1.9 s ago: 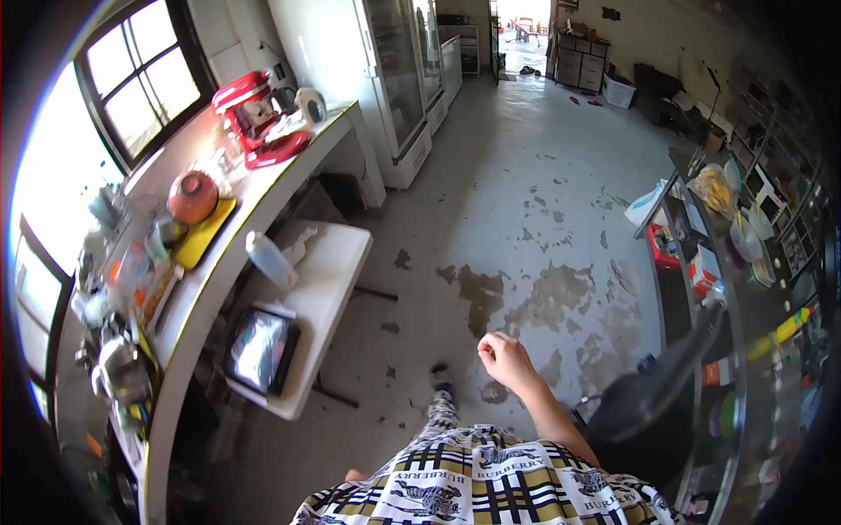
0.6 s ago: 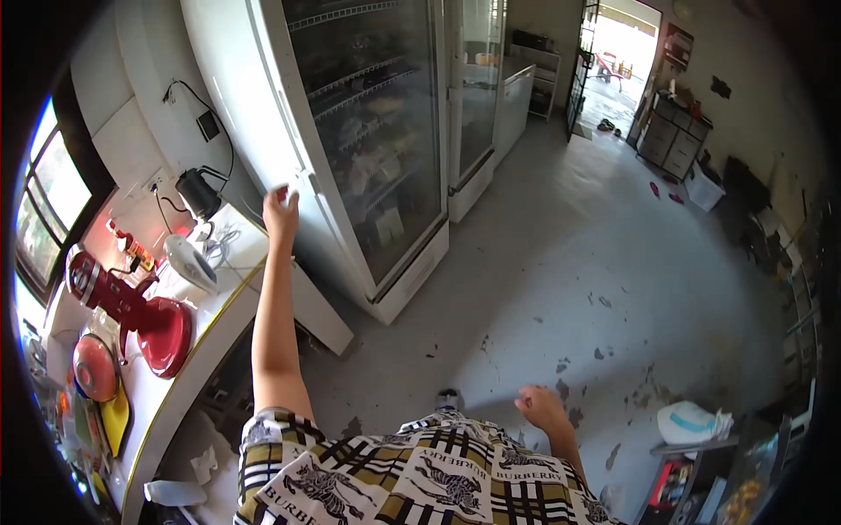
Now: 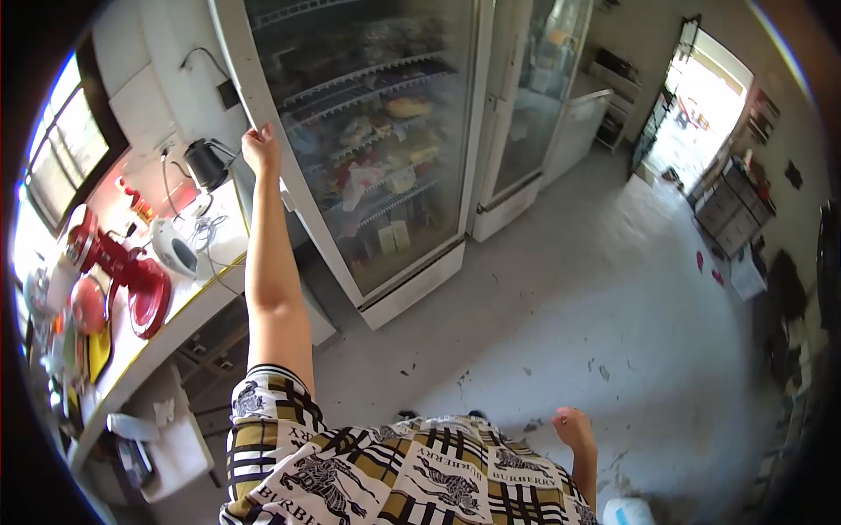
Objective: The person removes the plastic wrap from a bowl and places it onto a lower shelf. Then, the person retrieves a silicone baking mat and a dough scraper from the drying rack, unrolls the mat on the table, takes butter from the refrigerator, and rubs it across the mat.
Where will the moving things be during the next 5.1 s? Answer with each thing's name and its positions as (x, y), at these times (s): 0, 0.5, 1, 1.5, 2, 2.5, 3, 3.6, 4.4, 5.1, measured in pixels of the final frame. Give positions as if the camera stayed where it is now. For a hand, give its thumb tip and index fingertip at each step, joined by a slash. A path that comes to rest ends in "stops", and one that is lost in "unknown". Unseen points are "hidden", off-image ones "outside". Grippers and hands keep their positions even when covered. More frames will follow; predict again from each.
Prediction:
glass refrigerator door: (372, 138) (377, 115) (476, 105) (590, 140) (602, 146) (599, 146) (511, 110) (443, 155) hidden hidden
butter block in wrapper: (357, 131) (357, 131) (357, 131) (358, 123) (357, 123) (404, 193) (413, 382) outside hidden hidden
left hand: (267, 125)/(260, 133) (286, 148)/(274, 156) (385, 208)/(378, 210) (362, 137)/(343, 127) (364, 136)/(341, 127) (412, 209)/(388, 189) (431, 394)/(399, 380) outside unknown
right hand: (551, 420)/(557, 413) (502, 377)/(500, 366) (484, 331)/(490, 299) (559, 300)/(569, 292) (584, 285)/(594, 286) (568, 297)/(576, 295) (487, 310)/(497, 291) (338, 293)/(354, 300) unknown

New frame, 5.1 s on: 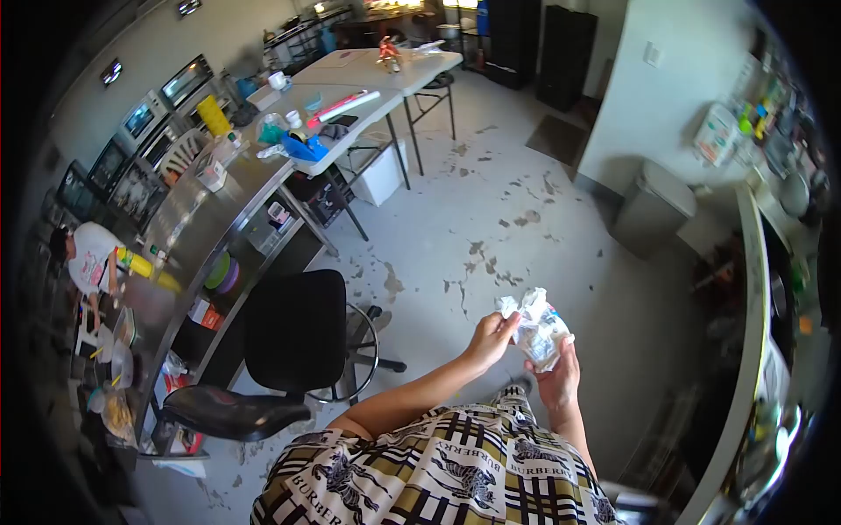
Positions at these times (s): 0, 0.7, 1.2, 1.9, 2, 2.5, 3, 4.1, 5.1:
butter block in wrapper: (540, 332) (502, 110) (517, 59) (491, 39) (485, 37) (456, 25) (424, 23) (340, 48) (334, 50)
left hand: (514, 318)/(518, 323) (486, 107)/(489, 109) (502, 54)/(505, 47) (483, 33)/(482, 35) (476, 31)/(475, 33) (448, 20)/(447, 22) (415, 22)/(414, 23) (338, 36)/(332, 42) (337, 48)/(337, 51)
right hand: (567, 338)/(554, 323) (519, 107)/(512, 108) (526, 59)/(522, 64) (497, 36)/(492, 40) (490, 32)/(486, 38) (461, 23)/(457, 26) (424, 18)/(419, 24) (337, 45)/(339, 49) (333, 48)/(332, 50)

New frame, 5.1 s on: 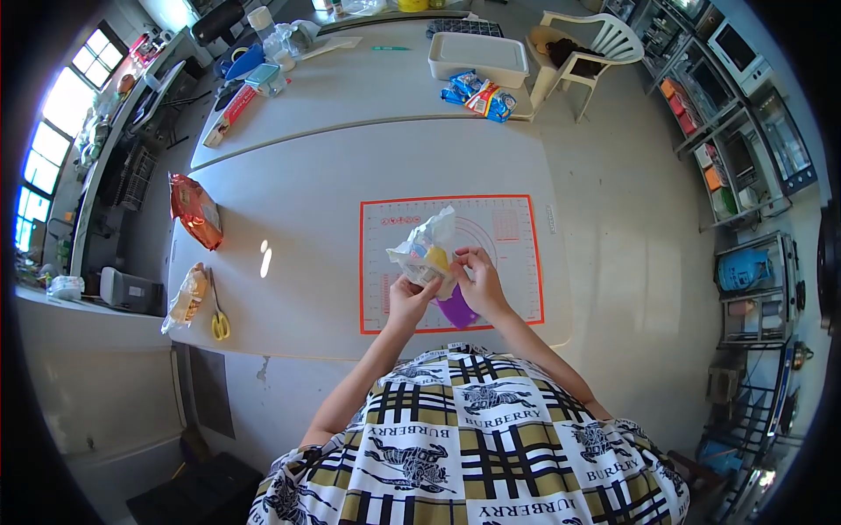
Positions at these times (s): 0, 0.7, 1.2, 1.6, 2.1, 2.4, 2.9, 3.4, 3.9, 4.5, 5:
butter block in wrapper: (428, 255) (426, 265) (441, 246) (440, 249) (435, 249) (447, 248) (453, 251) (448, 267) (449, 267) (451, 278) (532, 262)
left hand: (436, 277)/(432, 271) (400, 281)/(413, 273) (427, 271)/(430, 262) (432, 266)/(424, 260) (420, 257)/(415, 267) (417, 260)/(417, 265) (412, 272)/(413, 271) (399, 269)/(408, 245) (411, 259)/(416, 249) (425, 277)/(429, 252) (454, 302)/(437, 267)
right hand: (452, 266)/(456, 264) (476, 245)/(465, 250) (468, 258)/(451, 249) (462, 264)/(445, 263) (445, 276)/(452, 261) (456, 270)/(461, 260) (487, 252)/(463, 247) (477, 259)/(451, 260) (477, 260)/(451, 265) (485, 268)/(452, 269) (546, 256)/(536, 252)

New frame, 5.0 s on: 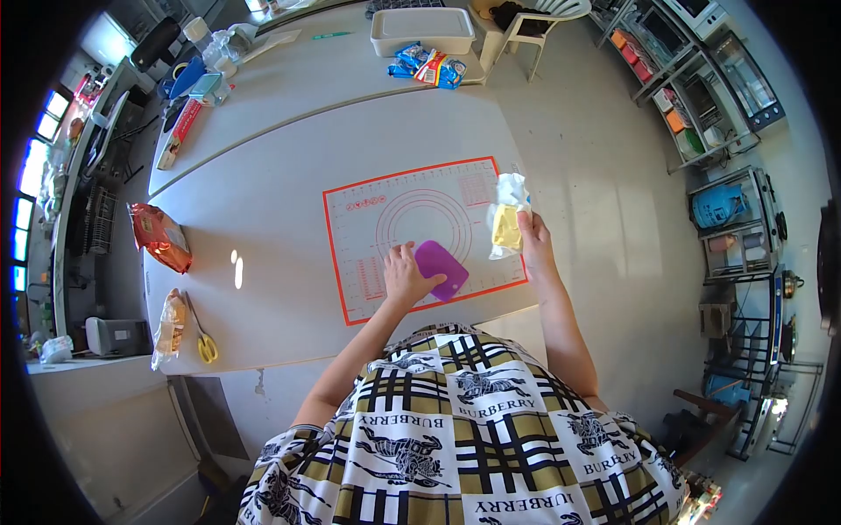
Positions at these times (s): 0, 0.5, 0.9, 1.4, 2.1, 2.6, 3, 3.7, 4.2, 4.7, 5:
butter block in wrapper: (507, 220) (473, 190) (475, 191) (468, 159) (462, 191) (424, 186) (401, 199) (404, 181) (376, 174) (344, 178) (372, 208)
purple dough scraper: (442, 269) (444, 265) (388, 264) (369, 271) (366, 274) (329, 295) (312, 301) (261, 295) (237, 302) stops
left hand: (434, 275)/(410, 243) (435, 282)/(411, 248) (396, 285)/(382, 265) (372, 289)/(357, 275) (365, 293)/(351, 280) (341, 312)/(327, 299) (321, 320)/(307, 309) (291, 312)/(279, 302) (277, 316)/(265, 308) stops
right hand: (521, 213)/(510, 210) (456, 208)/(471, 196) (466, 211)/(475, 197) (456, 179)/(465, 167) (456, 210)/(465, 198) (412, 208)/(422, 193) (387, 222)/(398, 206) (387, 206)/(399, 197) (360, 201)/(370, 188) (334, 205)/(345, 191) (361, 234)/(372, 219)

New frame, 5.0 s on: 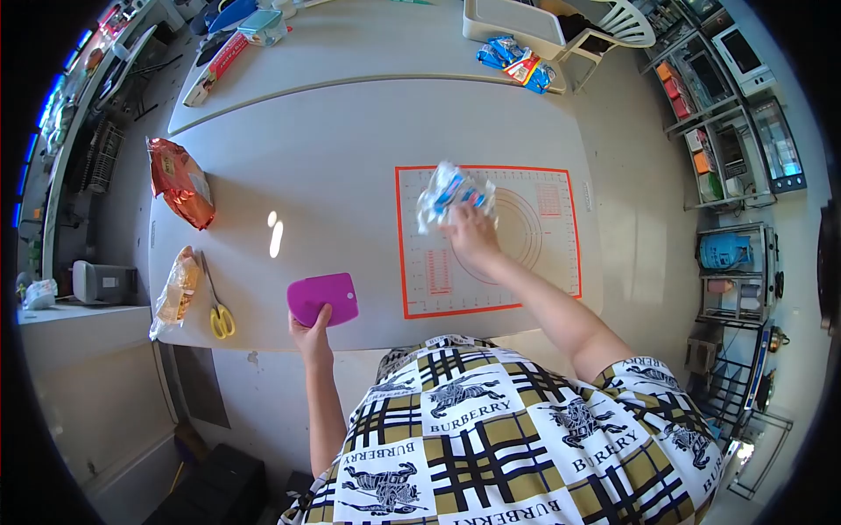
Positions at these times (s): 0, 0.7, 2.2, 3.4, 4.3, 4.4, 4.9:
butter block in wrapper: (455, 198) (442, 210) (455, 258) (580, 257) (538, 222) (525, 197) (513, 197)
purple dough scraper: (322, 299) hidden (334, 301) (372, 279) (352, 287) (353, 289) (337, 287)
right hand: (438, 223)/(450, 210) (428, 244)/(439, 229) (440, 291)/(450, 274) (554, 277)/(566, 268) (513, 251)/(524, 241) (501, 230)/(513, 221) (489, 229)/(502, 217)

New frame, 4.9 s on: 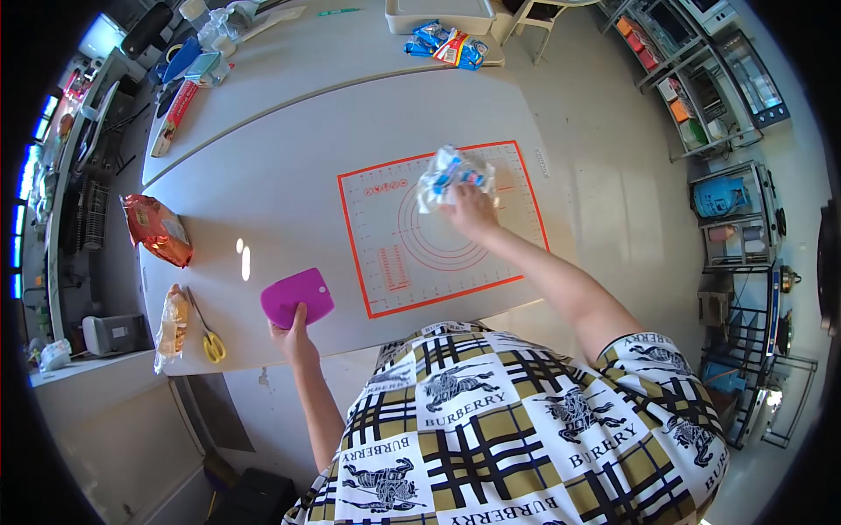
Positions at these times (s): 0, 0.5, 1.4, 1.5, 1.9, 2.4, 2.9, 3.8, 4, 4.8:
butter block in wrapper: (455, 179) (456, 189) (407, 183) (454, 159) (409, 184) (484, 149) (451, 176) (352, 126) (360, 126) (360, 126)
purple dough scraper: (297, 298) (298, 288) (306, 271) (303, 279) (334, 276) (346, 270) (340, 233) (337, 260) (350, 256) (604, 258)
left hand: (298, 304)/(282, 299) (298, 295)/(282, 286) (308, 279)/(290, 268) (305, 285)/(288, 275) (333, 282)/(317, 271) (334, 274)/(319, 268) (326, 233)/(313, 225) (319, 260)/(311, 251) (333, 255)/(323, 243) (602, 252)/(594, 236)
right hand: (438, 215)/(450, 201) (438, 224)/(452, 211) (390, 206)/(403, 194) (434, 177)/(447, 169) (398, 206)/(411, 193) (477, 157)/(486, 150) (484, 160)/(454, 160) (360, 138)/(365, 128) (318, 229)/(291, 229) (759, 390)/(765, 377)

